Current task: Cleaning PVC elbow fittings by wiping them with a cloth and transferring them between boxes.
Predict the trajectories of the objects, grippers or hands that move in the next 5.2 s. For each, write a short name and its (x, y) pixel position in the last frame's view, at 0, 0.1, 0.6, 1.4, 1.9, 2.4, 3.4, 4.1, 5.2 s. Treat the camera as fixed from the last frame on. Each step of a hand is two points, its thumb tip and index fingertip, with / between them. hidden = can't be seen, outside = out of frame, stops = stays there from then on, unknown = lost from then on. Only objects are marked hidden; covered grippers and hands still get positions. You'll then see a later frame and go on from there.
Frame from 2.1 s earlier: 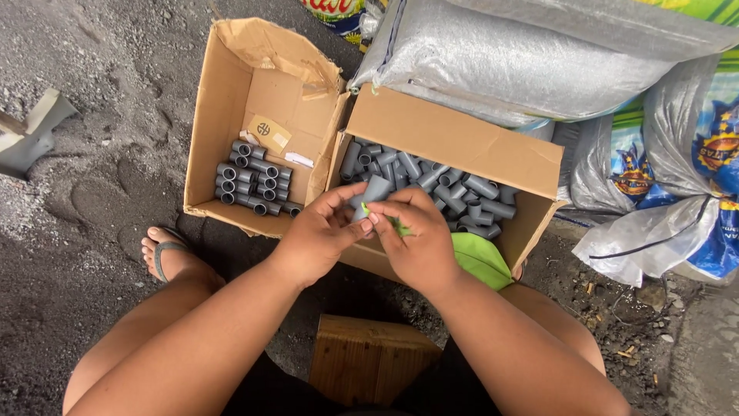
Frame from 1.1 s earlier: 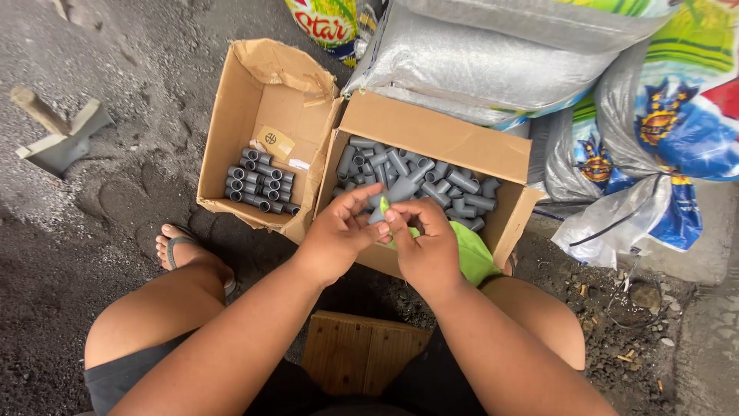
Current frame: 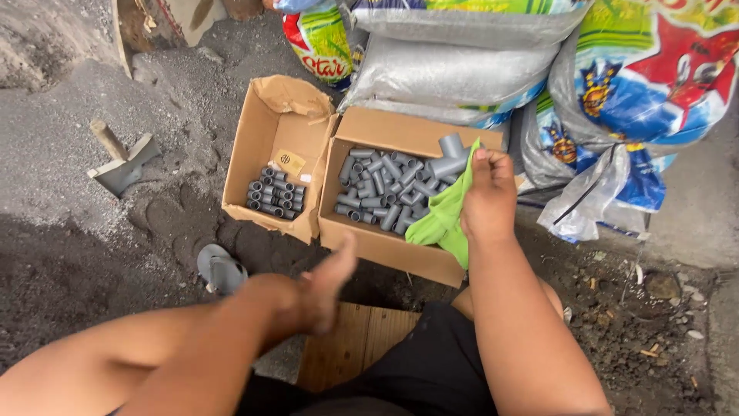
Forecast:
green cloth: (445, 217) (440, 218) (435, 226) (452, 227) (410, 222) (450, 217) (446, 219) stops
gray PVC tee fitting: (449, 159) (442, 161) (429, 190) (392, 192) (392, 202) (391, 200) (387, 205) (386, 202) (386, 198)
left hand: (320, 287)/(293, 257) (344, 351)/(343, 301) (410, 234)/(396, 212) (381, 214)/(371, 182) (387, 219)/(378, 194) (390, 218)/(382, 193) (384, 216)/(385, 205) (379, 220)/(379, 217) (382, 218)/(375, 209)
right hand: (486, 156)/(481, 160) (476, 154)/(471, 160) (460, 184)/(460, 187) (397, 206)/(389, 198) (415, 202)/(411, 191) (408, 210)/(396, 203) (397, 210)/(394, 198) (394, 213)/(390, 206) (390, 217)/(382, 204)

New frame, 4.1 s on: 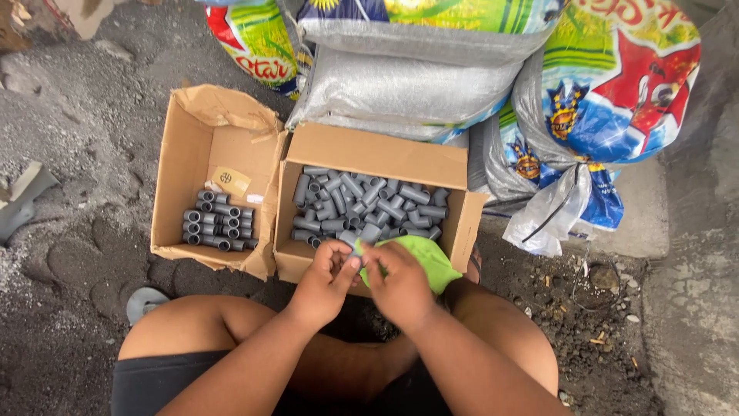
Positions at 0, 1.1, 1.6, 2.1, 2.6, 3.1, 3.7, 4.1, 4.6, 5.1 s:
gray PVC tee fitting: (359, 240) (359, 235) (354, 229) (363, 226) (354, 235) (363, 237) (377, 241) (383, 245) (380, 245) (386, 241)
left hand: (352, 260)/(351, 253) (355, 257)/(346, 245) (350, 244)/(344, 233) (342, 238)/(347, 237) (333, 239)/(347, 242) (333, 236)/(349, 244) (351, 246)/(361, 232) (358, 261)/(360, 232) (353, 256)/(359, 234) (353, 254)/(359, 235)
right hand: (370, 256)/(366, 248) (366, 259)/(357, 247) (370, 239)/(365, 224) (370, 244)/(360, 234) (370, 247)/(359, 237) (361, 255)/(382, 213) (362, 249)/(372, 237) (361, 249)/(375, 241) (365, 245)/(366, 238) (373, 241)/(373, 236)

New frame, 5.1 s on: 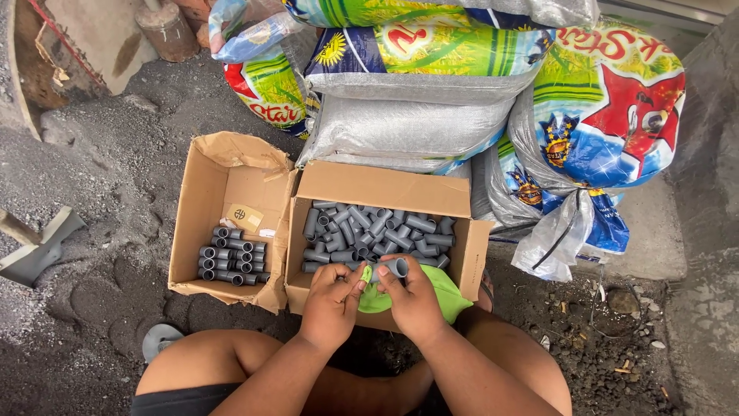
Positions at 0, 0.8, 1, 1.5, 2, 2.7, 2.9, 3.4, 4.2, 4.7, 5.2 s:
gray PVC tee fitting: (391, 269) (371, 269) (369, 267) (369, 266) (368, 267) (367, 279) (368, 282) (368, 282) (370, 265) (372, 264) (369, 270)
left hand: (360, 283)/(365, 264) (360, 284)/(358, 279) (356, 283)/(355, 279) (356, 285)/(358, 282) (352, 285)/(356, 282) (349, 282)/(350, 283) (352, 284)/(352, 282) (352, 284)/(353, 280) (357, 287)/(360, 289) (354, 282)/(355, 281) (354, 285)/(356, 285)
right hand: (379, 270)/(379, 265) (368, 277)/(369, 256) (370, 280)/(369, 254) (366, 285)/(366, 255) (363, 285)/(364, 257) (365, 282)/(360, 264) (373, 278)/(365, 268) (374, 279)/(369, 273) (365, 280)/(369, 263) (368, 281)/(370, 262) (365, 283)/(366, 267)

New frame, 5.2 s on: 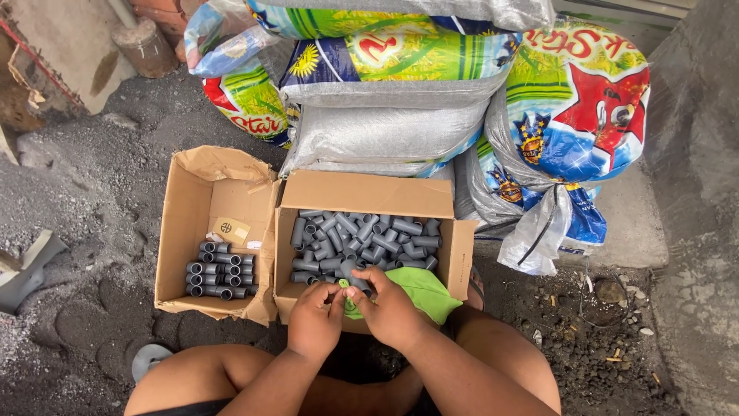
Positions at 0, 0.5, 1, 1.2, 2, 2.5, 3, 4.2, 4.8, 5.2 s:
gray PVC tee fitting: (354, 275) (355, 268) (348, 276) (353, 283) (335, 290) (342, 286) stops
left hand: (341, 290)/(343, 291) (340, 288)/(340, 286) (355, 296)/(355, 293) (361, 301)/(353, 302) (343, 290)/(332, 281) (349, 297)/(340, 275) (347, 301)/(340, 278) (346, 301)/(347, 284) (342, 304)/(358, 297) (342, 304)/(357, 298)
right hand: (351, 288)/(353, 272) (352, 287)/(354, 269) (364, 269)/(354, 267) (369, 264)/(359, 270) (354, 287)/(350, 277) (363, 281)/(357, 269) (358, 294)/(346, 271) (363, 290)/(350, 268) stops

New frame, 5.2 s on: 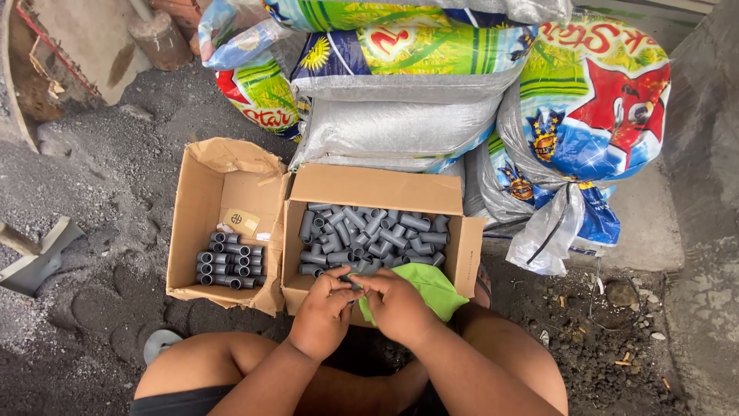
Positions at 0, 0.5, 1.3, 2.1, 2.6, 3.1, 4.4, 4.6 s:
green cloth: (431, 288) (435, 288) (437, 285) (435, 287) (433, 286) (429, 287) (424, 270) (440, 269)
gray PVC tee fitting: (351, 283) (358, 282) (365, 287) (350, 283) (355, 284) (347, 266) (264, 226) (264, 226)
left hand: (347, 298)/(362, 293) (355, 303)/(366, 303) (358, 306)/(372, 305) (355, 291)/(341, 280) (337, 275)/(344, 284) (351, 276)/(358, 292) (368, 273)/(359, 277) (379, 272)/(363, 266)
right hand: (372, 289)/(354, 275) (372, 279)/(359, 265) (373, 279)/(364, 277) (368, 275)/(362, 262) (366, 278)/(361, 273) (364, 283)/(360, 278) (466, 232)/(474, 227) (499, 230)/(506, 224)

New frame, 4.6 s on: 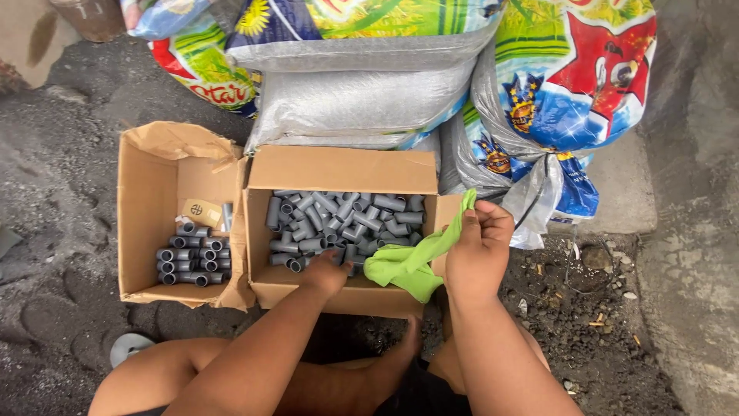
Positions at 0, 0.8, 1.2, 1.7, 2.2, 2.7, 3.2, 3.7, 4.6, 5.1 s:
green cloth: (412, 260) (399, 260) (372, 280) (410, 285) (404, 282) (410, 282) (411, 282) (404, 278) (407, 283) (401, 279)
gray PVC tee fitting: hidden hidden (348, 250) (330, 281) (340, 273) (332, 274) (335, 274) stops
left hand: (352, 260)/(336, 254) (346, 252)/(338, 241) (340, 249)/(330, 258) (337, 299)/(323, 286) (336, 301)/(330, 289) (338, 297)/(326, 286) stops
right hand: (472, 215)/(480, 208) (424, 217)/(422, 208) (379, 245)/(374, 234) (352, 289)/(347, 277) (338, 296)/(335, 277) (354, 278)/(347, 276) (353, 272)/(349, 259) (342, 291)/(329, 281) (351, 273)/(347, 258) (344, 286)/(334, 271)

